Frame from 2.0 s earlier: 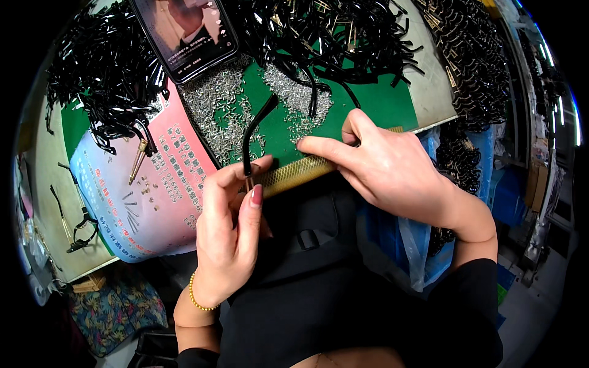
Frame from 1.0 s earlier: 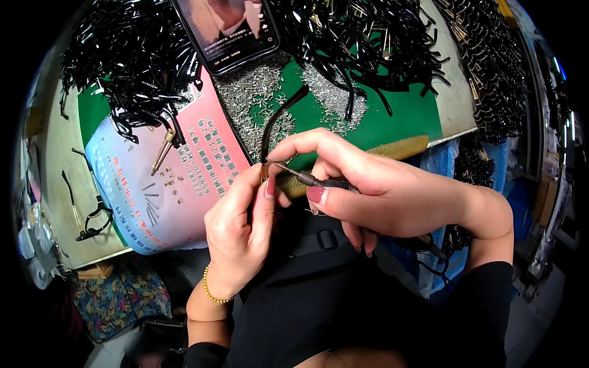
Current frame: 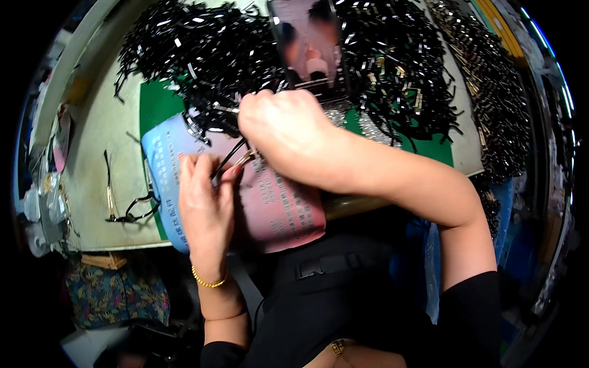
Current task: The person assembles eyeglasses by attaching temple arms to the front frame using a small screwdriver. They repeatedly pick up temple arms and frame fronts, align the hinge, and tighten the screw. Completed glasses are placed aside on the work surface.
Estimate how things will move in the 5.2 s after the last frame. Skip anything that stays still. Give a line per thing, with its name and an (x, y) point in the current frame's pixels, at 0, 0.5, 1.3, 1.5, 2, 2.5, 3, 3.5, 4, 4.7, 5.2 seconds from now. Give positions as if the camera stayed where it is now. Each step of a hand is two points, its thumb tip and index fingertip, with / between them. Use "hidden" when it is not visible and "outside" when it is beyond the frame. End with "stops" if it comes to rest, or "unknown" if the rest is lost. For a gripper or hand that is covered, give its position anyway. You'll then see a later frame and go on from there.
small black electric screwdriver: (228, 109) (371, 185) (428, 181) (409, 180) (406, 197) (401, 199) (396, 201) (390, 204) (388, 208) (427, 29) (379, 201)
black and gold temple arm: (227, 159) (263, 188) (336, 242) (333, 251) (350, 257) (333, 210) (320, 207) (324, 209) (353, 231) (306, 209) (270, 192)
black temple arm: hidden (325, 187) (431, 182) (403, 172) (370, 162) (339, 154) (330, 155) (335, 149) (359, 169) (185, 167) (253, 140)
gold temple hinge piece: (244, 159) (281, 177) (354, 212) (348, 210) (342, 203) (335, 196) (328, 189) (330, 191) (290, 187) (225, 181) (261, 167)
left hand: (229, 169)/(216, 164) (250, 194)/(253, 190) (353, 218)/(361, 213) (349, 218)/(356, 210) (354, 225)/(359, 218) (336, 206)/(343, 182) (333, 201)/(341, 193) (335, 202)/(339, 183) (331, 204)/(342, 181) (228, 188)/(224, 162) (267, 187)/(268, 167)
right hand: (265, 129)/(262, 118) (355, 203)/(339, 192) (390, 198)/(393, 191) (381, 180)/(382, 182) (384, 206)/(386, 196) (408, 201)/(387, 185) (404, 201)/(381, 184) (386, 211)/(355, 181) (384, 222)/(373, 184) (409, 42)/(417, 35) (383, 216)/(371, 190)

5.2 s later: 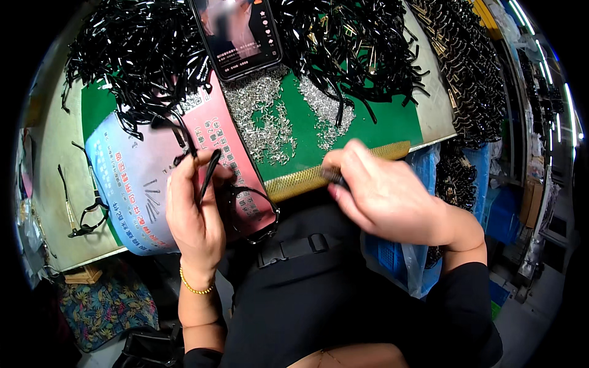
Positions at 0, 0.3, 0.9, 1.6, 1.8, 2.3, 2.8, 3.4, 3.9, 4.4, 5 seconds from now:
small black electric screwdriver: (333, 177) hidden hidden (299, 173) (297, 172) (289, 166) (375, 145) (372, 146) (359, 152) (347, 158) (402, 175)
black and gold temple arm: (207, 179) (176, 174) (129, 166) (211, 165) (231, 160) (208, 151) (216, 152) (215, 152) (108, 172) (135, 219) (214, 256)
black temple arm: (180, 125) (107, 155) (96, 154) (163, 156) (192, 179) (157, 148) (168, 142) (167, 134) (122, 84) (122, 84) (105, 110)
gold temple hinge piece: (194, 153) (164, 160) (149, 148) (221, 164) (220, 163) (216, 161) hidden hidden (181, 95) (181, 95) (159, 89)
black eyeglass frame front: (230, 189) (234, 184) (233, 185) (250, 229) (250, 229) (246, 231) (247, 232) (243, 234) (222, 160) (222, 160) (208, 140)
left hand: (202, 174)/(203, 151) (177, 166)/(183, 145) (157, 153)/(154, 132) (216, 169)/(218, 155) (214, 171)/(221, 161) (217, 165)/(220, 167) (217, 164)/(223, 161) (218, 164)/(222, 164) (122, 148)/(124, 110) (157, 211)/(156, 200) (235, 216)/(229, 225)
right hand: (340, 194)/(322, 164) (353, 175)/(312, 150) (349, 170)/(310, 146) (310, 187)/(256, 178) (308, 186)/(255, 177) (293, 181)/(245, 169) (277, 170)/(254, 149) (274, 171)/(262, 153) (348, 171)/(313, 152) (342, 168)/(305, 148) (309, 204)/(254, 183)

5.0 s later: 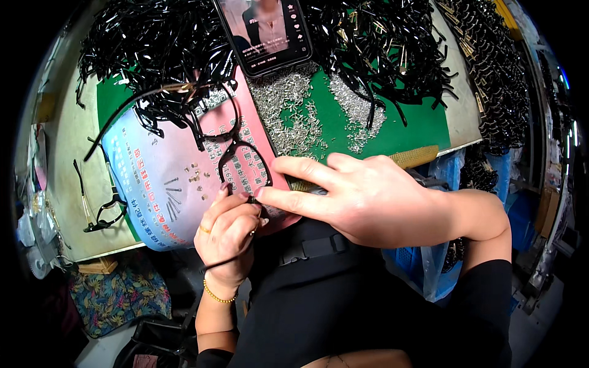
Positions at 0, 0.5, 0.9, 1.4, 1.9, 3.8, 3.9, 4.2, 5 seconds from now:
small black electric screwdriver: (431, 183) (418, 174) (421, 174) (417, 172) (402, 169) (428, 116) stops
black and gold temple arm: (236, 257) (220, 260) (244, 277) (230, 266) (222, 257) hidden hidden hidden hidden
black temple arm: (120, 110) (121, 93) (120, 101) (119, 99) (130, 112) hidden hidden hidden hidden
gold temple hinge piece: (179, 87) (199, 77) (199, 77) (198, 76) (201, 81) hidden hidden hidden hidden
left hand: (258, 216)/(252, 226) (261, 222)/(247, 224) (261, 217)/(254, 215) (254, 216)/(249, 210) (253, 212)/(251, 211) (334, 31)/(334, 24) (336, 33)/(334, 22) (336, 37)/(331, 31) (336, 7)/(326, 1)
right hand: (335, 208)/(280, 186) (331, 203)/(279, 196) (331, 204)/(280, 195) (326, 204)/(277, 194) (300, 204)/(269, 186) (417, 116)/(421, 108) (418, 116)/(420, 107) (419, 116)/(418, 109) (415, 116)/(419, 112)

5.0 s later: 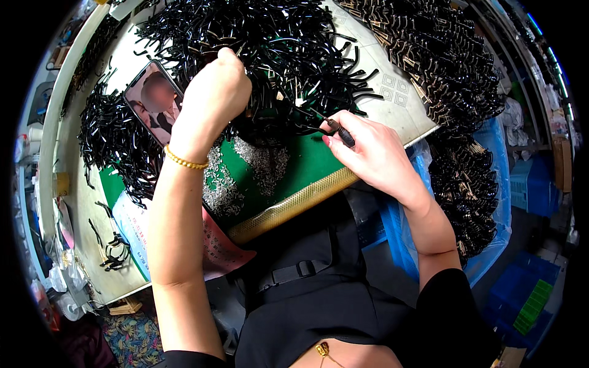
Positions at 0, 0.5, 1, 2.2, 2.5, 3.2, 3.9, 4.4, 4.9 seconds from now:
small black electric screwdriver: (344, 136) (347, 134) (338, 158) hidden hidden (279, 214) (269, 227) (256, 201) (246, 179)
gold temple hinge piece: hidden (263, 63) (175, 214) hidden hidden (235, 209) hidden hidden hidden
gold temple hinge piece: hidden hidden (184, 205) (181, 208) (181, 208) (181, 208) (181, 208) (181, 208) (169, 236)
black temple arm: hidden hidden hidden (207, 168) (202, 176) (237, 170) (243, 184) (196, 245) (190, 237)
left hand: (230, 72)/(226, 67) (266, 73)/(246, 74) (174, 217)/(169, 217) (231, 210)/(238, 202) (228, 216)/(233, 208) (236, 216)/(247, 209) (219, 230)/(214, 205) (177, 247)/(171, 244) (167, 243)/(160, 226)
right hand: (328, 138)/(336, 132) (330, 137)/(335, 130) (304, 172)/(301, 160) (310, 195)/(280, 182) (317, 192)/(285, 178) (270, 217)/(246, 191) (263, 240)/(245, 202) (174, 198)/(168, 189) (191, 204)/(187, 197)

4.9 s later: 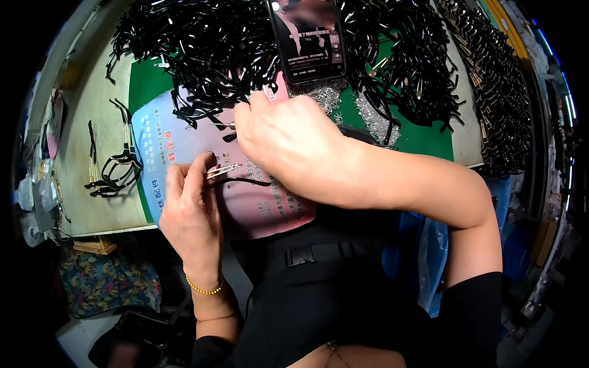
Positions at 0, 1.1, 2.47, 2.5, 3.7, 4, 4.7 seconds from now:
small black electric screwdriver: (359, 138) (387, 164) (406, 223) (408, 225) (376, 21) (424, 67) hidden
gold temple hinge piece: (222, 170) (319, 179) (323, 173) (325, 175) (224, 178) (192, 179) (303, 171)
black temple arm: (241, 180) (288, 244) (332, 243) (333, 246) (245, 220) (210, 255) (291, 244)
black temple arm: hidden (297, 139) (328, 145) (331, 152) (215, 119) (133, 186) (312, 151)
left hand: (203, 180)/(205, 155) (319, 186)/(321, 183) (319, 182)/(321, 161) (319, 184)/(322, 164) (248, 153)/(255, 140) (201, 182)/(196, 148) (302, 174)/(308, 174)
right hand: (269, 140)/(268, 129) (400, 178)/(392, 158) (369, 196)/(351, 175) (370, 197)/(354, 180) (356, 26)/(375, 46) (403, 89)/(397, 99) (375, 184)/(341, 160)

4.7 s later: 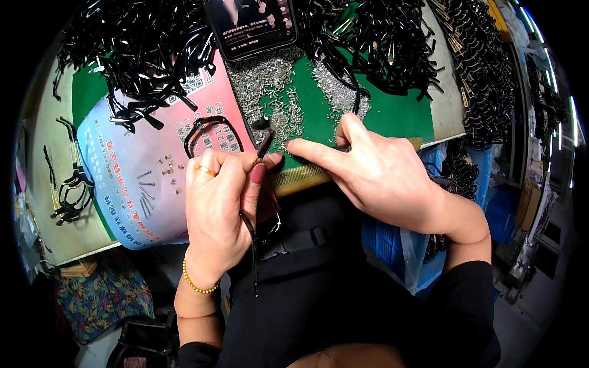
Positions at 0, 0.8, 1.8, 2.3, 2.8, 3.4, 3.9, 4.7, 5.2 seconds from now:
small black electric screwdriver: hidden hidden (301, 163) (298, 163) (297, 164) (317, 158) (333, 153) (411, 171) (402, 167)
gold temple hinge piece: hidden hidden hidden hidden hidden hidden (149, 210) (223, 217) (228, 209)
gold temple hinge piece: (257, 162) (214, 146) (230, 156) (218, 144) (219, 142) (200, 113) (185, 88) (159, 61) (160, 61)
black temple arm: (253, 248) (168, 149) (176, 174) (186, 142) (186, 138) (151, 93) (99, 215) (182, 271) (189, 279)
black temple arm: (267, 136) (168, 119) (209, 151) (176, 119) (177, 115) (152, 67) (113, 81) (85, 84) (74, 93)
black eyeglass frame front: (230, 166) (252, 223) (254, 228) (255, 225) (259, 225) (232, 164) (217, 168) (212, 127) (212, 129)
left hand: (255, 166)/(263, 165) (215, 155)/(218, 145) (218, 169)/(228, 155) (216, 154)/(217, 143) (216, 153)/(220, 146) (186, 98)/(185, 71) (123, 209)/(120, 187) (230, 214)/(218, 215) (235, 217)/(224, 212)
right hand: (345, 167)/(301, 143) (334, 182)/(275, 164) (303, 173)/(251, 163) (305, 175)/(250, 163) (300, 171)/(248, 163) (322, 149)/(292, 128) (334, 165)/(290, 148) (313, 198)/(251, 189) (309, 195)/(250, 186)

